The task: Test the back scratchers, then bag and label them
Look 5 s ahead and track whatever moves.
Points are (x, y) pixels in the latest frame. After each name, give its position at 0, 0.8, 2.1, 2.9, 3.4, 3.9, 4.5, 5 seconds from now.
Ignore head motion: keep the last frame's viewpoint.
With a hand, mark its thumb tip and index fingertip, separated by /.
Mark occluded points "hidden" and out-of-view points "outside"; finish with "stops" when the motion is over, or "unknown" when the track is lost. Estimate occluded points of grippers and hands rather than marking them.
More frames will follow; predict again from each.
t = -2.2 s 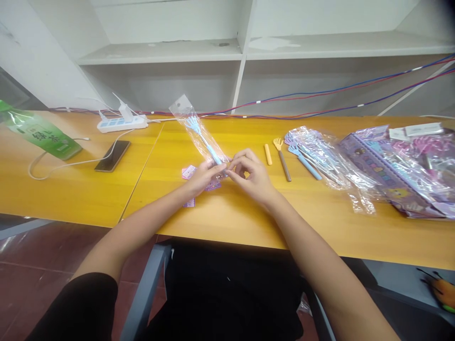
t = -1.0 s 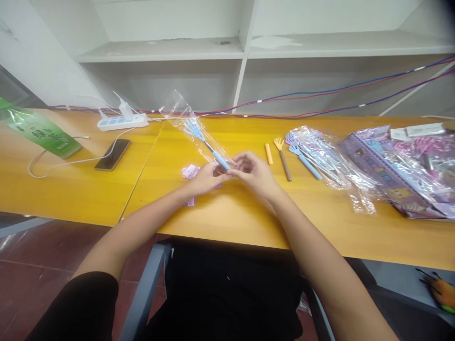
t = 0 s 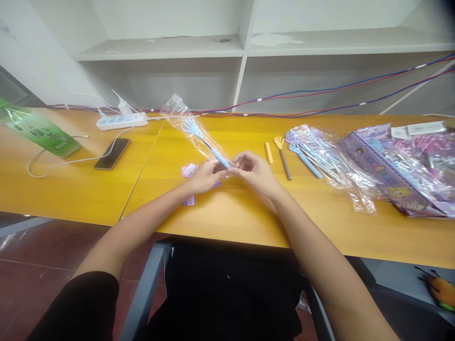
blue back scratcher in clear bag: (205, 142) (213, 145) (235, 196) (234, 201) (232, 208) stops
small pink label card: (211, 183) (211, 183) (211, 183) (211, 183) (211, 183) (211, 183) (211, 183) (233, 164)
left hand: (234, 174)/(236, 170) (234, 179)/(231, 174) (224, 156)/(225, 147) (223, 156)/(224, 153) (217, 148)/(213, 149) (220, 159)/(223, 150) (219, 160)/(222, 148) (216, 158)/(225, 149)
right hand: (226, 171)/(233, 164) (227, 176)/(235, 175) (227, 171)/(224, 167) (224, 177)/(220, 170) (219, 188)/(213, 180) unknown

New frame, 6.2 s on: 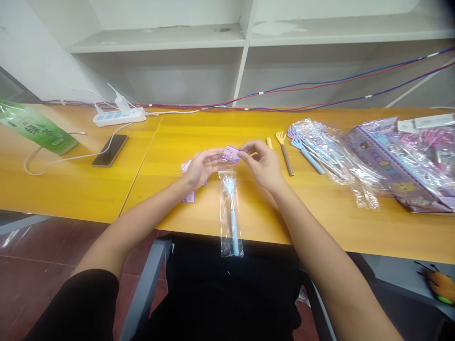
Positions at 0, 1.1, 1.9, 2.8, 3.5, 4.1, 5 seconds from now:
small pink label card: (231, 154) (228, 164) (227, 164) (230, 162) (230, 165) (228, 160) (229, 160)
left hand: (216, 151)/(229, 151) (217, 152)/(231, 150) (222, 156)/(231, 150) (230, 161)/(230, 154) (225, 160)/(229, 160) (230, 165)/(226, 154) (225, 163)/(224, 153)
right hand: (239, 153)/(239, 152) (238, 157)/(230, 159) (233, 158)/(235, 147) (236, 156)/(233, 158) (239, 159)/(236, 167) (228, 164)/(230, 156) (234, 166)/(232, 154)

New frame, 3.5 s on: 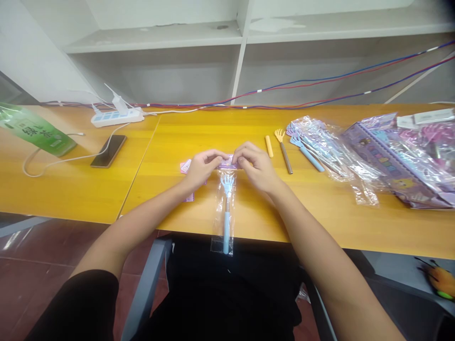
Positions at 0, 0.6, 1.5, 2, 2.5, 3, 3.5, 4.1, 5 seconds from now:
blue back scratcher in clear bag: (227, 209) (226, 208) (229, 206) (230, 205) (228, 196) (268, 177) hidden hidden hidden
small pink label card: (228, 164) (226, 159) (227, 159) (228, 159) (219, 155) (248, 153) hidden hidden hidden
left hand: (223, 159)/(228, 159) (228, 164)/(225, 153) (223, 162)/(223, 152) (221, 163)/(223, 152) (215, 157)/(219, 148) (217, 156)/(218, 145) (219, 164)/(223, 155) (214, 167)/(221, 162) (220, 169)/(226, 170)
right hand: (237, 158)/(234, 166) (226, 163)/(228, 154) (232, 165)/(230, 152) (233, 165)/(230, 152) (226, 160)/(228, 155) (274, 192)/(272, 189) outside (312, 138)/(306, 139) (299, 155)/(305, 154)

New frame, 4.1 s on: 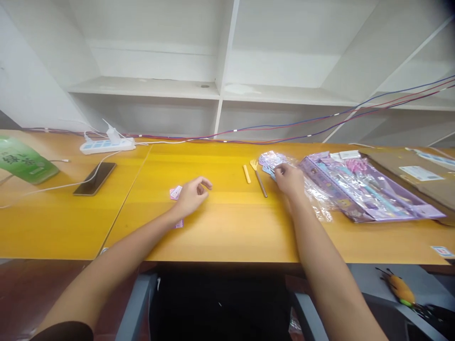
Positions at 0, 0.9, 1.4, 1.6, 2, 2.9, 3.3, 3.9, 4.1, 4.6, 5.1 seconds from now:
telescopic back scratcher with blue claw: (274, 173) (278, 181) (279, 179) (261, 181) (225, 181) (261, 174) (258, 176) (249, 176) (248, 176) (245, 177) (240, 173)
light blue handle grip: (277, 180) (277, 182) (279, 186) (264, 184) (215, 190) (222, 182) (221, 183) (215, 182) (213, 183) (211, 183) (204, 177)
left hand: (203, 194)/(209, 188) (208, 195)/(214, 196) (208, 196)/(214, 198) (215, 196)/(217, 198) (218, 194)/(217, 192) (212, 189)/(212, 193) (212, 189)/(214, 190) (209, 184)/(212, 180) (208, 184)/(210, 180) (208, 183)/(210, 179) (201, 176)/(203, 174)
right hand: (279, 169)/(275, 169) (272, 182)/(277, 181) (280, 161)/(279, 172) (262, 165)/(261, 173) (224, 177)/(221, 182) (268, 156)/(262, 168) (264, 157)/(258, 170) (256, 159)/(253, 170) (254, 162)/(251, 170) (252, 164)/(248, 171) (261, 158)/(254, 165)

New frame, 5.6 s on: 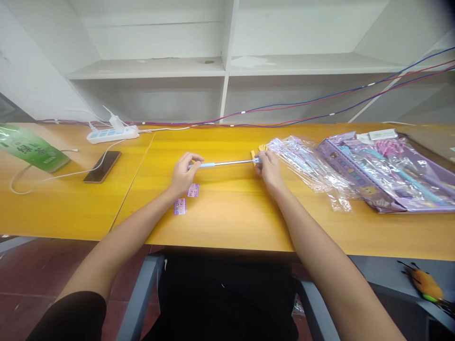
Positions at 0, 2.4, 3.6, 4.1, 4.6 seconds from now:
telescopic back scratcher with blue claw: (236, 163) (224, 168) (237, 190) (244, 213) (225, 219)
light blue handle grip: (203, 166) (203, 167) (136, 183) (142, 206) (191, 213)
left hand: (199, 162)/(202, 162) (206, 172)/(203, 170) (157, 180)/(149, 185) (150, 203)/(149, 208) (203, 215)/(207, 217)

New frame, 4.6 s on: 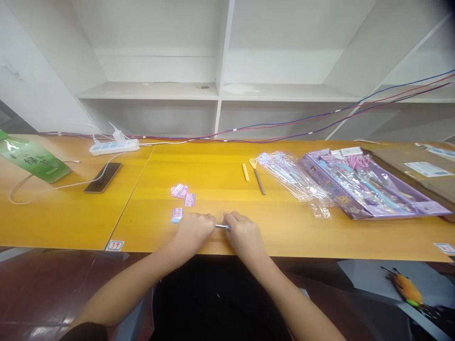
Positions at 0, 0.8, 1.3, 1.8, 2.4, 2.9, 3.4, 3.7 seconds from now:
telescopic back scratcher with blue claw: (221, 226) (222, 231) (234, 226) (234, 232) (235, 231) (223, 233) (221, 240) (221, 239)
light blue handle grip: (189, 222) (191, 226) (125, 210) (127, 217) (128, 218) (181, 228) (185, 237) (185, 236)
small pink label card: (177, 214) (177, 214) (177, 214) (177, 214) (177, 214) (201, 216) (213, 222) (213, 222)
left hand: (201, 223)/(204, 225) (209, 230)/(209, 233) (144, 210)/(149, 210) (143, 218)/(147, 221) (149, 219)/(145, 225) (190, 229)/(193, 231) (206, 237)/(209, 237) (206, 237)/(210, 238)
right hand: (236, 219)/(232, 225) (225, 226)/(229, 233) (311, 230)/(316, 237) (311, 235)/(327, 247) (312, 230)/(325, 245) (250, 230)/(249, 234) (228, 234)/(230, 241) (228, 235)/(230, 241)

